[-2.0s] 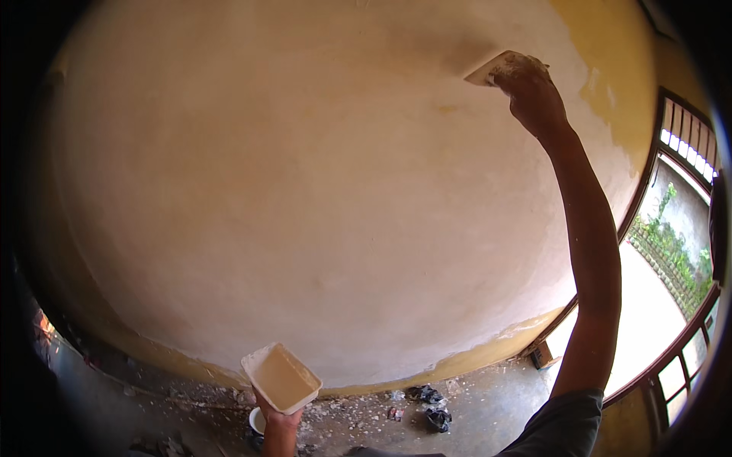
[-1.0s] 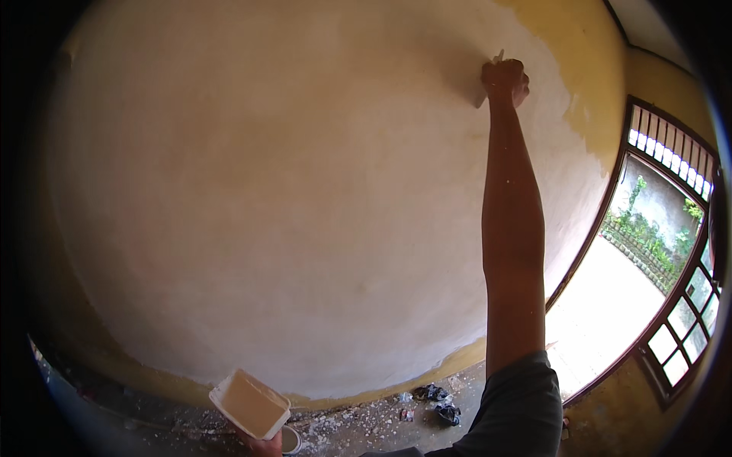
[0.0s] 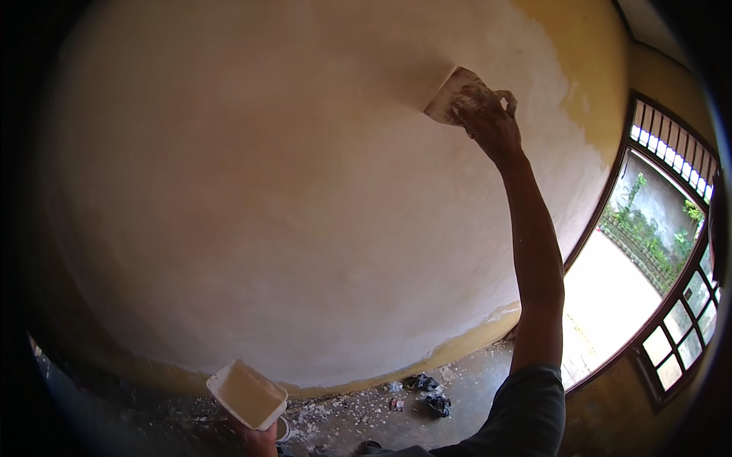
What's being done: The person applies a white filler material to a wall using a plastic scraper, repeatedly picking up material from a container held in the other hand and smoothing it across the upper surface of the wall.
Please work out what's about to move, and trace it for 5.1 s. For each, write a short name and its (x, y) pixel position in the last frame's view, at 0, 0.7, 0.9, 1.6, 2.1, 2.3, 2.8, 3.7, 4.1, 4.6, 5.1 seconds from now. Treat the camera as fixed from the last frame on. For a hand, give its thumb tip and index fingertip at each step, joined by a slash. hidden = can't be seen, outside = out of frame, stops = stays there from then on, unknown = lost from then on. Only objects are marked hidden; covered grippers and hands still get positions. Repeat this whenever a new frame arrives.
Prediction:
plaster-coated red plastic scraper: (454, 96) (433, 46) (290, 61) (394, 65) (412, 46) (389, 44) (425, 100) (433, 86) (474, 123) (334, 194) (385, 196)
rectangular white plastic filler container: (247, 395) (237, 398) (239, 396) (235, 396) (229, 394) (226, 393) (217, 392) (219, 392) (220, 391) (214, 393) (213, 395)
left hand: (276, 414)/(230, 396) (262, 415)/(221, 401) (237, 409)/(231, 389) (213, 404)/(224, 387) unknown
right hand: (469, 118)/(461, 113) (451, 61)/(439, 51) (312, 78)/(303, 77) (414, 84)/(397, 79) (405, 64)/(405, 58) (370, 68)/(378, 60) (422, 106)/(427, 108) (437, 107)/(435, 91) (463, 131)/(466, 131) (343, 199)/(340, 193) (386, 208)/(383, 197)

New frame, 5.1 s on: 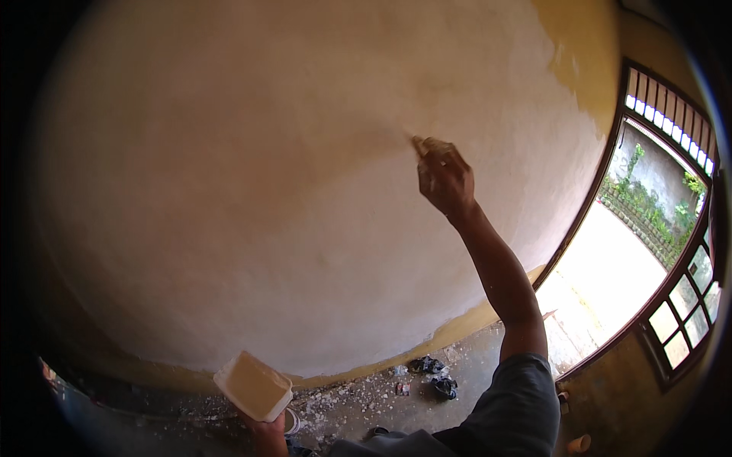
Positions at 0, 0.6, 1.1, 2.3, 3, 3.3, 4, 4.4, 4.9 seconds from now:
plaster-coated red plastic scraper: (419, 146) (441, 57) (520, 75) (469, 78) (444, 90) (407, 149) (486, 23) (397, 264) (325, 349)
rectangular white plastic filler container: (253, 387) (249, 383) (257, 381) (266, 380) (265, 379) (267, 379) (273, 373) (302, 355) (319, 353)
left hand: (267, 398)/(235, 381) (249, 392)/(240, 375) (264, 394)/(241, 379) (296, 394)/(251, 383) (282, 392)/(250, 379) (243, 389)/(253, 368) (279, 384)/(261, 368) (278, 353)/(289, 337) (296, 340)/(319, 326)
right hand: (421, 158)/(417, 148) (438, 69)/(433, 52) (521, 71)/(523, 78) (474, 89)/(475, 80) (439, 96)/(443, 88) (415, 163)/(407, 155) (497, 25)/(495, 22) (405, 262)/(414, 247) (328, 341)/(330, 324)

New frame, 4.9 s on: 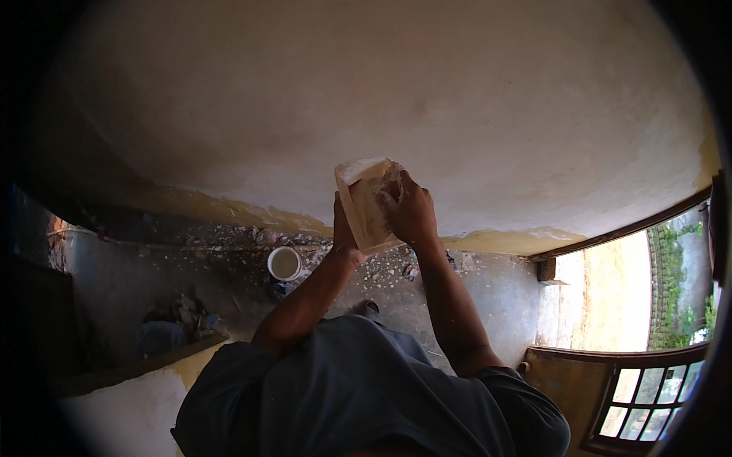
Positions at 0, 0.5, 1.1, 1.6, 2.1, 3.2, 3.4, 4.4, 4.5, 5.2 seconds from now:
plaster-coated red plastic scraper: (375, 206) (381, 206) (433, 197) (620, 51) hidden hidden hidden hidden outside hidden
rectangular white plastic filler container: (366, 208) (377, 211) (352, 193) (305, 229) (257, 230) (240, 236) (245, 235) hidden hidden hidden
left hand: (345, 184)/(378, 175) (354, 192)/(386, 186) (324, 185)/(347, 173) (277, 227)/(294, 204) (229, 228)/(250, 211) (241, 248)/(224, 232) (243, 248)/(226, 230) unknown
right hand: (383, 197)/(392, 177) (387, 197)/(394, 184) (453, 195)/(449, 191) (651, 83)/(647, 72) unknown

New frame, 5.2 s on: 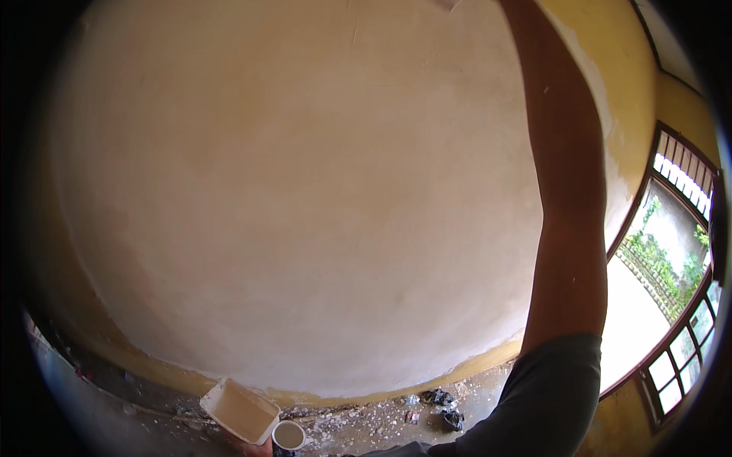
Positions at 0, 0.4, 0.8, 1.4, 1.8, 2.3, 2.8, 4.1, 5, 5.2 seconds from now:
plaster-coated red plastic scraper: (447, 3) outside outside outside outside (377, 48) (356, 33) (256, 379) (234, 407) (224, 411)
rectangular white plastic filler container: hidden hidden hidden hidden hidden hidden hidden (239, 417) (232, 416) (222, 418)
right hand: outside outside outside outside outside outside outside (277, 364)/(267, 360) (239, 396)/(242, 389) (228, 401)/(229, 388)

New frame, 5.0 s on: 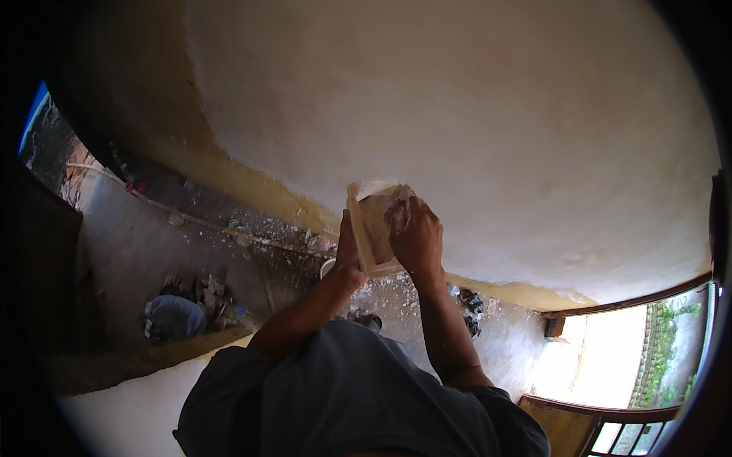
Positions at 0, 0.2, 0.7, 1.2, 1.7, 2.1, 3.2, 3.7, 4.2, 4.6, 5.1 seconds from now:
plaster-coated red plastic scraper: (383, 223) (369, 224) (367, 223) (413, 191) (483, 139) outside outside hidden (530, 83) (395, 238) (371, 218)
rectangular white plastic filler container: (375, 231) (363, 231) (363, 229) (359, 192) (401, 146) (382, 148) (321, 214) (356, 226) (371, 234) (354, 230) (355, 209)
left hand: (357, 243)/(374, 203) (351, 234)/(370, 200) (332, 202)/(369, 199) (321, 162)/(360, 157) (346, 112)/(393, 107) (316, 123)/(358, 111) (289, 190)/(317, 181) (318, 210)/(344, 198) (328, 216)/(354, 200) (333, 200)/(365, 196) (337, 172)/(381, 179)
right hand: (397, 212)/(402, 207) (382, 214)/(386, 202) (372, 221)/(367, 219) (448, 219)/(434, 198) (495, 174)/(507, 150) (551, 4)/(558, 7) outside outside unknown

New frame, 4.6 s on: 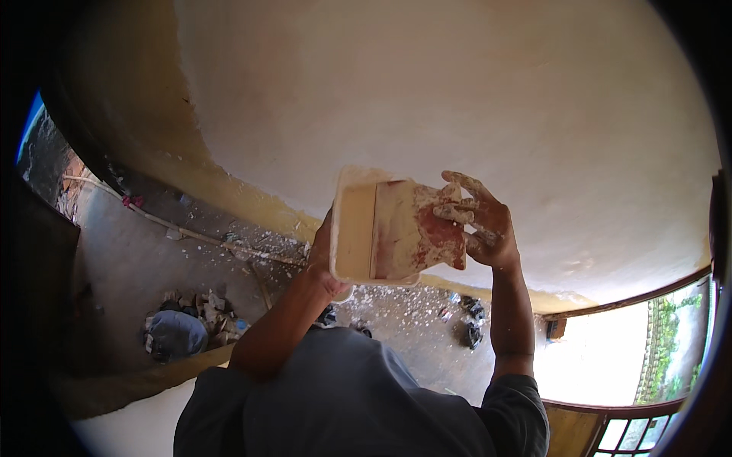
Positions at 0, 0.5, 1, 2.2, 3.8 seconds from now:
plaster-coated red plastic scraper: (414, 230) (386, 213) (384, 208) (577, 61) hidden
rectangular white plastic filler container: (368, 227) (370, 205) (375, 208) (356, 184) hidden
left hand: (346, 198)/(378, 193) (350, 169)/(393, 175) (349, 172)/(389, 178) (322, 168)/(345, 164) unknown
right hand: (449, 230)/(443, 198) (410, 229)/(405, 198) (400, 226)/(394, 198) (596, 69)/(614, 77) unknown

